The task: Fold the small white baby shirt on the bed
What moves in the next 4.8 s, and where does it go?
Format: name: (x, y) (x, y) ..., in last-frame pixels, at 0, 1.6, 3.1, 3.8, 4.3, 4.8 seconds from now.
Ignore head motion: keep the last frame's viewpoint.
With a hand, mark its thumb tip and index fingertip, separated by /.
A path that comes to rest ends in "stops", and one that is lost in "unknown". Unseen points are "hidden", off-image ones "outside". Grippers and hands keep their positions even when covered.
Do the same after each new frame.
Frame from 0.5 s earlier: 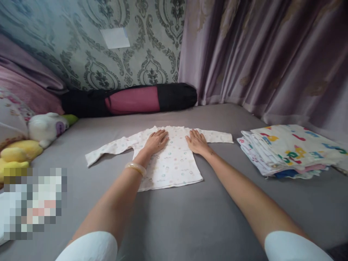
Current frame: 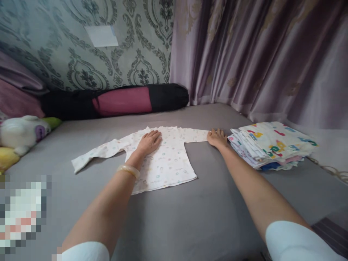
left hand: (160, 138)/(161, 133) (172, 138)/(173, 132) (160, 130)/(160, 131) (157, 141)/(150, 133) (146, 138)/(150, 133) (142, 140)/(143, 130)
right hand: (210, 132)/(212, 130) (205, 109)/(207, 111) (174, 115)/(178, 112) (167, 125)/(167, 124) (183, 120)/(182, 118) (173, 127)/(170, 125)

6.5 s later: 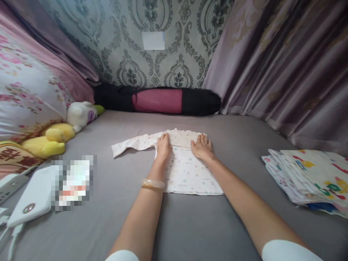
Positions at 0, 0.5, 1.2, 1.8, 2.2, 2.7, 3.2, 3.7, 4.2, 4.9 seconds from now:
left hand: (167, 146)/(170, 134) (169, 142)/(171, 133) (173, 142)/(175, 143) (173, 141)/(175, 142) (158, 134)/(160, 132) (137, 136)/(138, 132) (124, 142)/(119, 139) (126, 146)/(118, 145) (126, 135)/(123, 135) (150, 120)/(146, 120)

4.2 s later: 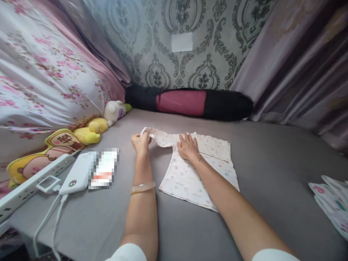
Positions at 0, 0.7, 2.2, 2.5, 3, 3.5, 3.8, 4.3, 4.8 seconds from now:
left hand: (147, 134)/(145, 134) (170, 122)/(167, 122) (183, 144)/(184, 136) (188, 145)/(186, 137) (192, 147)/(190, 139) (197, 149)/(198, 143) (196, 148)/(194, 142) (196, 147)/(191, 141) (196, 148)/(196, 142)

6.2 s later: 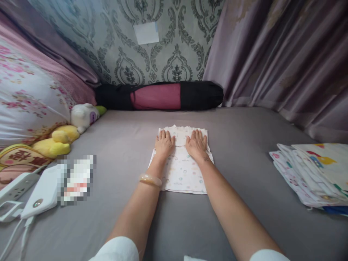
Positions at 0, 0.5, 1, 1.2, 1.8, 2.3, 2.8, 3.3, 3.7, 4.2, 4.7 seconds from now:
small white baby shirt: (182, 159) (182, 160) (182, 157) (182, 157) (181, 158) (182, 159) (183, 160) (183, 164) (184, 171) (185, 162) (184, 153)
left hand: (173, 137)/(167, 132) (170, 135)/(163, 131) (171, 136)/(164, 132) (175, 142)/(169, 134) (172, 168)/(171, 156) (156, 166)/(152, 157) (153, 176)/(150, 167) (152, 180)/(152, 175) (147, 190)/(147, 184) (148, 164)/(148, 164) (154, 145)/(156, 148)
right hand: (188, 137)/(194, 131) (195, 135)/(200, 130) (194, 136)/(200, 131) (190, 142)/(195, 134) (191, 166)/(191, 153) (210, 172)/(212, 161) (215, 181)/(219, 185) (218, 183)/(217, 179) (229, 197)/(226, 193) (233, 171)/(228, 167) (215, 157)/(214, 144)

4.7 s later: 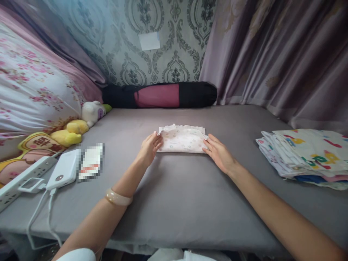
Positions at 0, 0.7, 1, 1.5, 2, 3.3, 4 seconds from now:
left hand: (157, 131)/(158, 135) (162, 122)/(162, 125) (162, 124)/(161, 125) (170, 127)/(166, 124) (180, 134)/(181, 128) (178, 133)/(175, 128) (175, 133)/(170, 128)
right hand: (208, 139)/(208, 132) (204, 126)/(203, 124) (203, 126)/(203, 124) (199, 126)/(199, 124) (181, 134)/(180, 128) (183, 134)/(186, 127) (186, 134)/(191, 128)

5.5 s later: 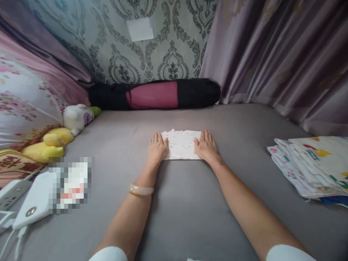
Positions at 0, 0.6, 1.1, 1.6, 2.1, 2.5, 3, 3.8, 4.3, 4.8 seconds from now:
left hand: (166, 139)/(160, 135) (164, 139)/(157, 134) (172, 141)/(165, 135) (176, 141)/(170, 134) (180, 143)/(174, 136) (179, 144)/(177, 140) (175, 143)/(176, 143) (156, 137)/(160, 135) (152, 136)/(156, 133) (145, 136)/(147, 133)
right hand: (197, 139)/(203, 132) (198, 138)/(206, 132) (194, 139)/(201, 132) (191, 139)/(197, 131) (190, 140)/(195, 133) (186, 140)/(190, 132) (182, 141)/(187, 133) (172, 141)/(177, 133) (168, 141)/(172, 133) (162, 142)/(166, 134)

